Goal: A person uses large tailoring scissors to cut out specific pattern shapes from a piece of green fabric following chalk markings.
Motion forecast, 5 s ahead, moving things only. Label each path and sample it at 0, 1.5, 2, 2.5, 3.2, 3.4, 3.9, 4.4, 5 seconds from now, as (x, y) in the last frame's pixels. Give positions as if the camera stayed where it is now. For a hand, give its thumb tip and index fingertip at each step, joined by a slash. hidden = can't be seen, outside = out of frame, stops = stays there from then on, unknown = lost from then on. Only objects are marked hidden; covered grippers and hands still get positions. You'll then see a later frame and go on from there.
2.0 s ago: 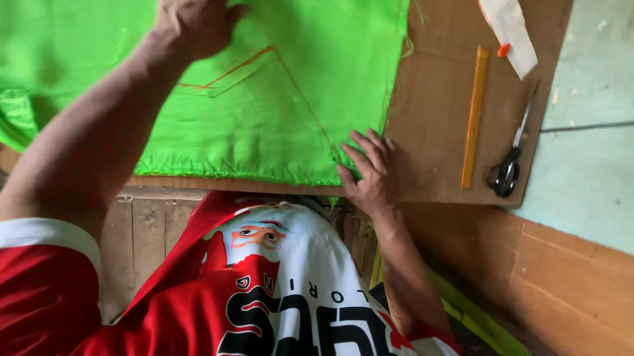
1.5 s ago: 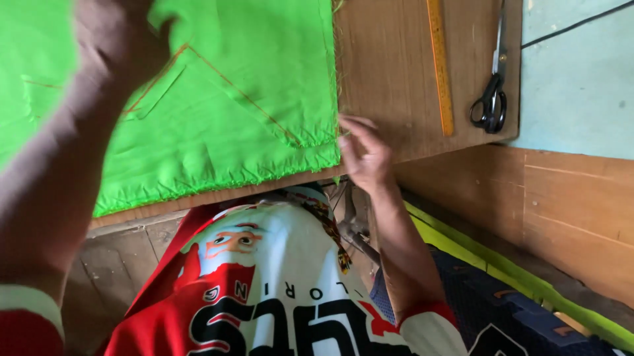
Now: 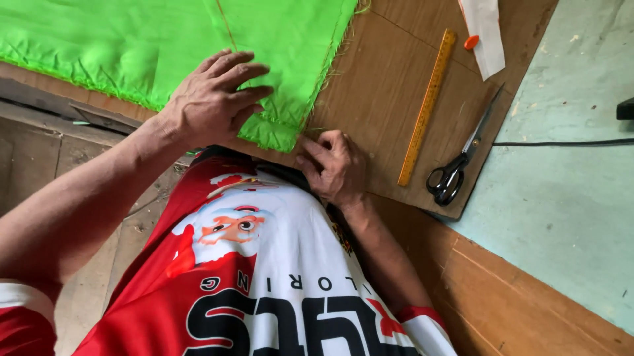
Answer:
black tailoring scissors: (464, 155) (464, 155) (464, 155) (464, 155) (466, 151) (467, 150) (375, 127) (388, 145) (356, 156)
right hand: (298, 157)/(300, 137) (290, 163)/(289, 136) (308, 135)/(308, 110) (438, 132)/(449, 126) (442, 179)/(456, 179) (449, 182)/(452, 178) (413, 162)/(399, 152) (440, 168)/(429, 160) (389, 187)/(387, 173)

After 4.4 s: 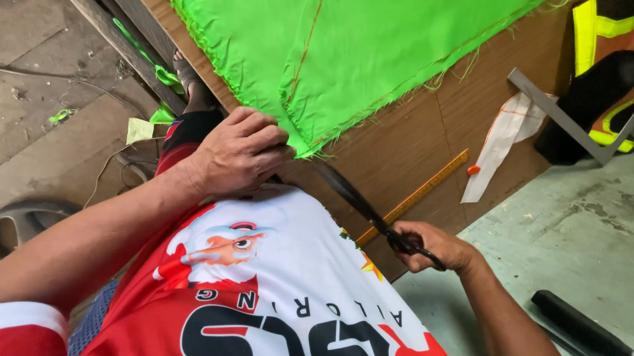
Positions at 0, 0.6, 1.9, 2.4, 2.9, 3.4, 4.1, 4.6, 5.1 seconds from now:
black tailoring scissors: (371, 216) (336, 201) (329, 188) (320, 175) (321, 177) (305, 188) (257, 223) (249, 178) (235, 176)
left hand: (292, 155)/(282, 155) (294, 154)/(286, 155) (296, 149)/(286, 151) (293, 150)/(287, 153) (295, 155)/(288, 155) (264, 123)/(261, 121) (252, 93)/(247, 90) (253, 98)/(254, 97) (253, 97)/(256, 97)
right hand: (407, 270)/(395, 250) (351, 254)/(352, 235) (338, 236)/(352, 230) (328, 227)/(344, 220) (326, 231)/(342, 220) (304, 248)/(317, 241) (239, 287)/(223, 266) (213, 228)/(207, 218) (199, 219)/(203, 237)

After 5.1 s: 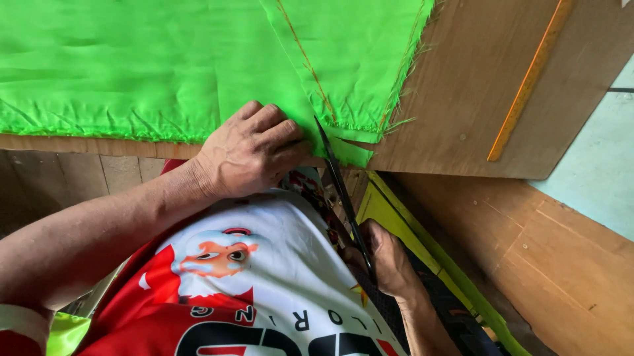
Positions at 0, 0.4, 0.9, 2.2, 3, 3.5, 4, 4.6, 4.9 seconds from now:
black tailoring scissors: (345, 198) (347, 201) (354, 199) (342, 173) (326, 133) (318, 108) (310, 84) (311, 77) (314, 77)
left hand: (312, 159)/(313, 153) (315, 157)/(304, 152) (313, 152)/(303, 147) (304, 146)/(289, 151) (299, 145)/(289, 151) stops
right hand: (347, 244)/(357, 247) (353, 256)/(357, 248) (358, 253)/(368, 242) (343, 225)/(359, 220) (324, 183)/(342, 191) (320, 163)/(338, 174) (312, 144)/(332, 157) (312, 140)/(336, 148) (313, 138)/(336, 143)

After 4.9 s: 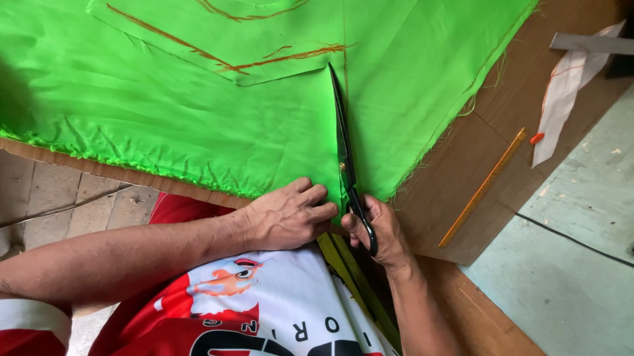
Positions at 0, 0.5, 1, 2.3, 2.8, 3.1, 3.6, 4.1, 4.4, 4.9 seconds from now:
black tailoring scissors: (348, 168) (378, 171) (417, 121) (423, 53) (404, 56) (394, 61) (380, 67) (357, 130) (331, 133) (321, 122)
left hand: (327, 222)/(319, 225) (338, 177)/(343, 161) (345, 165)/(347, 131) (337, 158)/(350, 125) (337, 157)/(349, 135) (338, 158)/(349, 133) (338, 165)/(349, 135) (222, 128)/(209, 98) (224, 146)/(208, 112) (218, 145)/(206, 109)
right hand: (338, 215)/(350, 220) (396, 215)/(394, 221) (458, 156)/(456, 158) (485, 80)/(502, 46) (459, 87)/(476, 53) (444, 88)/(468, 51) (433, 98)/(454, 62) (397, 181)/(409, 164) (359, 185)/(375, 170) (348, 171)/(374, 153)

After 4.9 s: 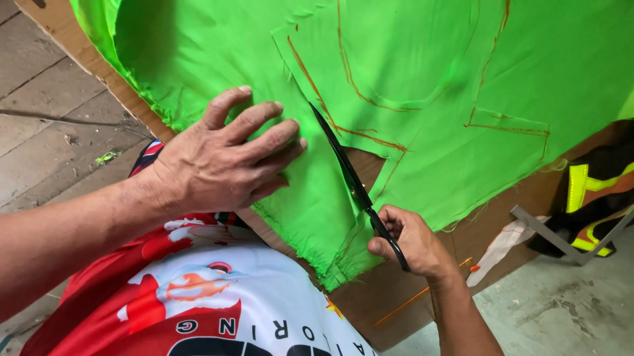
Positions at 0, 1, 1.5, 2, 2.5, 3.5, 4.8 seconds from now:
black tailoring scissors: (360, 192) (343, 162) (332, 153) (315, 174) (213, 175) (143, 118) (134, 129)
left hand: (287, 176)/(303, 147) (286, 162)/(297, 140) (278, 162)/(285, 141) (248, 52)/(261, 28) outside outside outside
right hand: (370, 246)/(387, 236) (347, 219)/(373, 214) (331, 213)/(361, 207) (313, 243)/(325, 242) (165, 253)/(166, 259) (16, 166)/(27, 182) (3, 167)/(32, 185)

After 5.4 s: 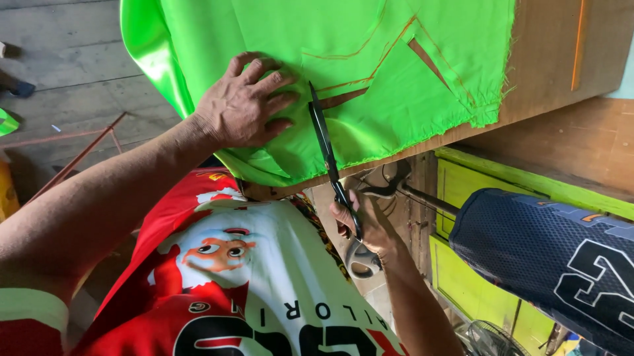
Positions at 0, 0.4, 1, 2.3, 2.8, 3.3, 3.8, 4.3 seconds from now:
black tailoring scissors: (332, 168) (325, 161) (321, 144) (304, 137) (268, 142) (237, 98) (221, 68) (219, 45)
left hand: (291, 125)/(295, 94) (294, 122)/(295, 93) (294, 123)/(296, 94) (248, 121)/(275, 104) (280, 31)/(307, 34) (293, 20)/(317, 29) (292, 12)/(326, 21) (296, 10)/(327, 19)
right hand: (343, 207)/(331, 210) (325, 202)/(335, 204) (319, 186)/(321, 184) (295, 181)/(306, 186) (250, 177)/(231, 199) (199, 103)/(175, 131) (168, 39)/(151, 72) (171, 5)/(146, 36)

